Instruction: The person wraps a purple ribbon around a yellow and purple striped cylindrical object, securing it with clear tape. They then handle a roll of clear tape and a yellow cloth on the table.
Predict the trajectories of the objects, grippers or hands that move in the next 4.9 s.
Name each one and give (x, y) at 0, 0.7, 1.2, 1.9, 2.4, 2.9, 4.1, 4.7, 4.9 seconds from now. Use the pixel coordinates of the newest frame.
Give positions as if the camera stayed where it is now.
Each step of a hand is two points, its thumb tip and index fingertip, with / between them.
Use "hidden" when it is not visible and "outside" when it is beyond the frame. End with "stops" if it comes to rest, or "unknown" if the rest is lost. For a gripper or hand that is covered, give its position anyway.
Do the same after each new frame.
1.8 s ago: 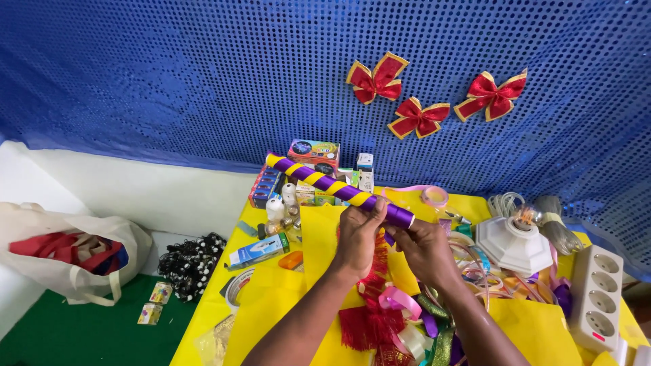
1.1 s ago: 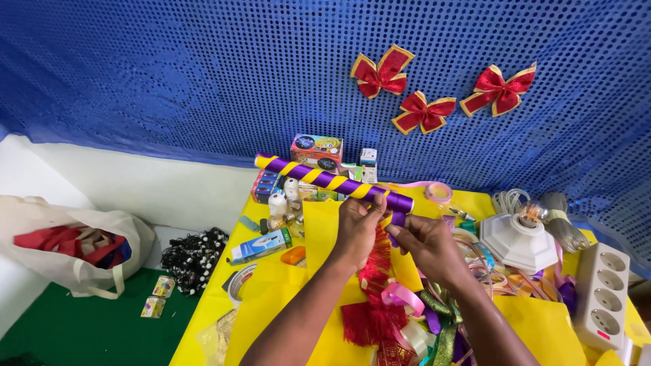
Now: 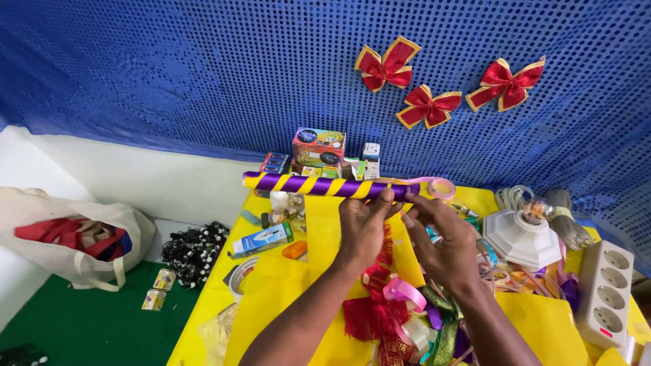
yellow tube wrapped in purple ribbon: (331, 187) (335, 187) (336, 186) (337, 186) (320, 175) (329, 124) (354, 169) (379, 126) (409, 85)
left hand: (393, 189)/(392, 181) (403, 199)/(400, 192) (401, 200)/(398, 195) (401, 202)/(400, 199) (387, 182)/(383, 181) (349, 98)/(365, 94) (415, 174)/(407, 172) (460, 241)/(460, 253) (477, 284)/(500, 295)
right hand: (408, 218)/(406, 196) (422, 206)/(421, 196) (423, 205)/(418, 201) (430, 204)/(422, 208) (457, 173)/(451, 175) (521, 112)/(509, 108) (422, 192)/(422, 170) (461, 156)/(459, 149) (484, 133)/(480, 132)

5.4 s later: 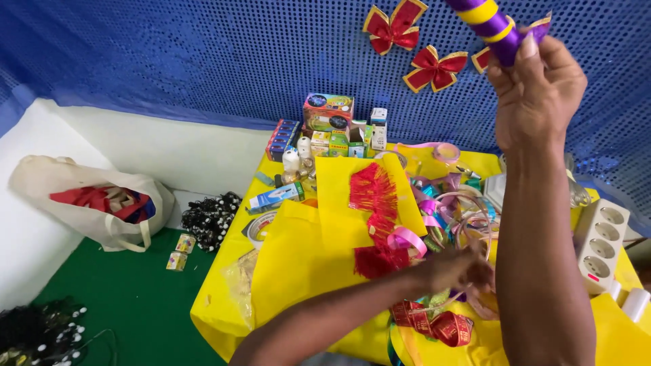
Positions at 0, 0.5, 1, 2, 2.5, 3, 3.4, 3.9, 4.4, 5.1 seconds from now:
yellow tube wrapped in purple ribbon: (470, 4) (348, 134) (327, 185) (321, 181) (327, 182) (332, 184) (332, 186) (321, 193) (310, 200) (307, 202)
left hand: (482, 240)/(491, 285) (404, 180)/(397, 160) (380, 221)/(374, 195) (354, 221)/(338, 196) (356, 224)/(338, 198) (357, 224)/(344, 199) (365, 224)/(352, 203) (362, 222)/(347, 205) (355, 218)/(338, 200) (358, 217)/(340, 202)
right hand: (527, 39)/(516, 37) (434, 157)/(433, 149) (383, 226)/(389, 218) (380, 231)/(377, 221) (378, 232)/(376, 221) (384, 228)/(382, 221) (390, 227)/(388, 220) (389, 232)/(386, 224) (388, 235)/(382, 229) (390, 234)/(385, 230)

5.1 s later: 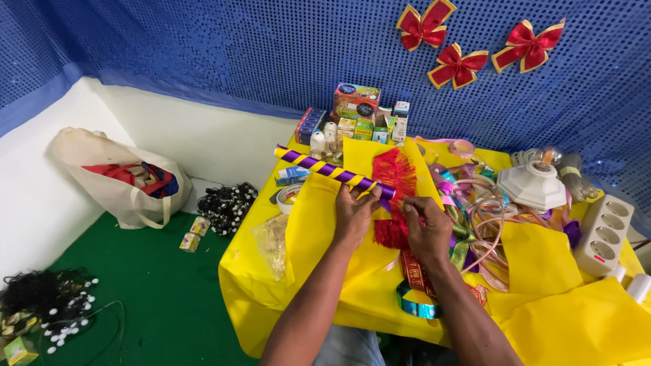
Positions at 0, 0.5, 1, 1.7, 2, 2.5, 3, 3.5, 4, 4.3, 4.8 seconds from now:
yellow tube wrapped in purple ribbon: (335, 172) (335, 174) (345, 174) (345, 170) (347, 172) (348, 171) stops
left hand: (381, 187)/(364, 176) (380, 187)/(364, 179) (390, 198)/(377, 186) (385, 196)/(377, 184) (390, 202)/(386, 189) (390, 213)/(380, 192) (386, 214)/(374, 187) (385, 216)/(374, 188) stops
right hand: (410, 205)/(406, 200) (404, 212)/(400, 199) (403, 216)/(397, 204) (398, 219)/(393, 210) (402, 214)/(401, 204) (401, 215)/(400, 206) (413, 207)/(410, 200) (408, 209)/(404, 205) (402, 213)/(398, 205) (403, 214)/(403, 205) (403, 212)/(403, 207)

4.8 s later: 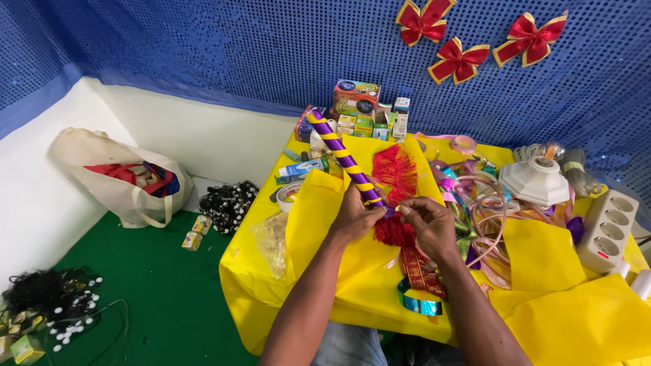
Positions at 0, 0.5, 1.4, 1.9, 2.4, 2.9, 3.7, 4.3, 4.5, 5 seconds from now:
yellow tube wrapped in purple ribbon: (350, 164) (350, 162) (350, 164) (341, 167) (337, 171) (339, 171) (342, 171) (347, 169) stops
left hand: (383, 215)/(377, 187) (385, 215)/(378, 187) (387, 216)/(380, 188) (388, 208)/(376, 185) (392, 204)/(376, 185) (392, 206)/(376, 185) (388, 208)/(376, 187) (391, 212)/(380, 190) stops
right hand: (402, 208)/(402, 203) (399, 212)/(398, 206) (397, 212)/(397, 207) (398, 208)/(390, 198) (396, 209)/(398, 189) (414, 199)/(418, 187) (405, 203)/(406, 194) stops

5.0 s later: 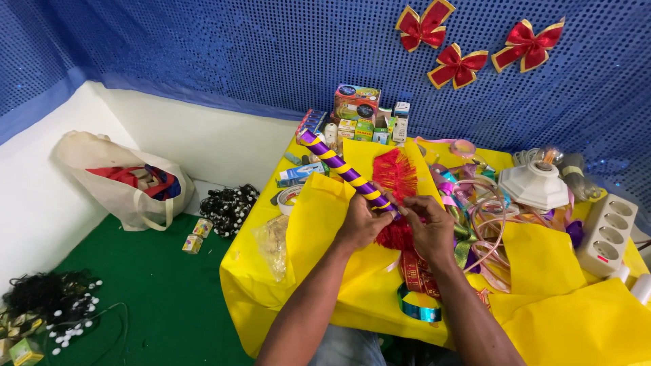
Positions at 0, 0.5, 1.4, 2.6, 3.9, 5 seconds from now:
yellow tube wrapped in purple ribbon: (349, 173) (345, 174) (340, 177) (343, 177) (343, 183) (340, 183)

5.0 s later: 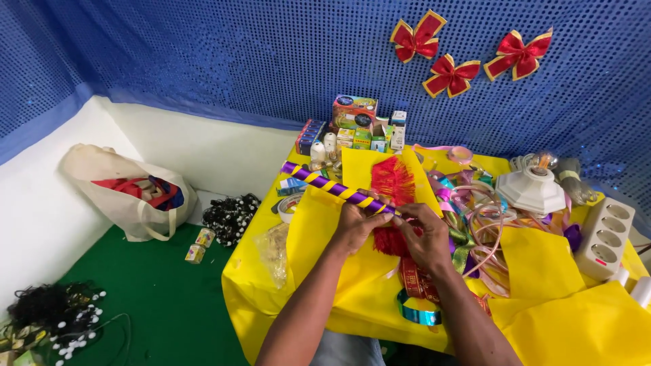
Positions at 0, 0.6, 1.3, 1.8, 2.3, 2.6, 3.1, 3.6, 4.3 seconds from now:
yellow tube wrapped in purple ribbon: (339, 190) (342, 187) (342, 188) (347, 188) (358, 180) (352, 187) (360, 193) stops
left hand: (395, 218)/(379, 201) (393, 215)/(380, 200) (386, 205)/(381, 200) (396, 209)/(390, 207) (380, 199)/(383, 186) (356, 187)/(369, 182) (391, 206)/(380, 188) stops
right hand: (397, 219)/(399, 208) (395, 221)/(396, 210) (391, 222)/(397, 207) (392, 223)/(397, 208) (389, 229)/(389, 214) (388, 232)/(389, 213) (404, 220)/(409, 199) stops

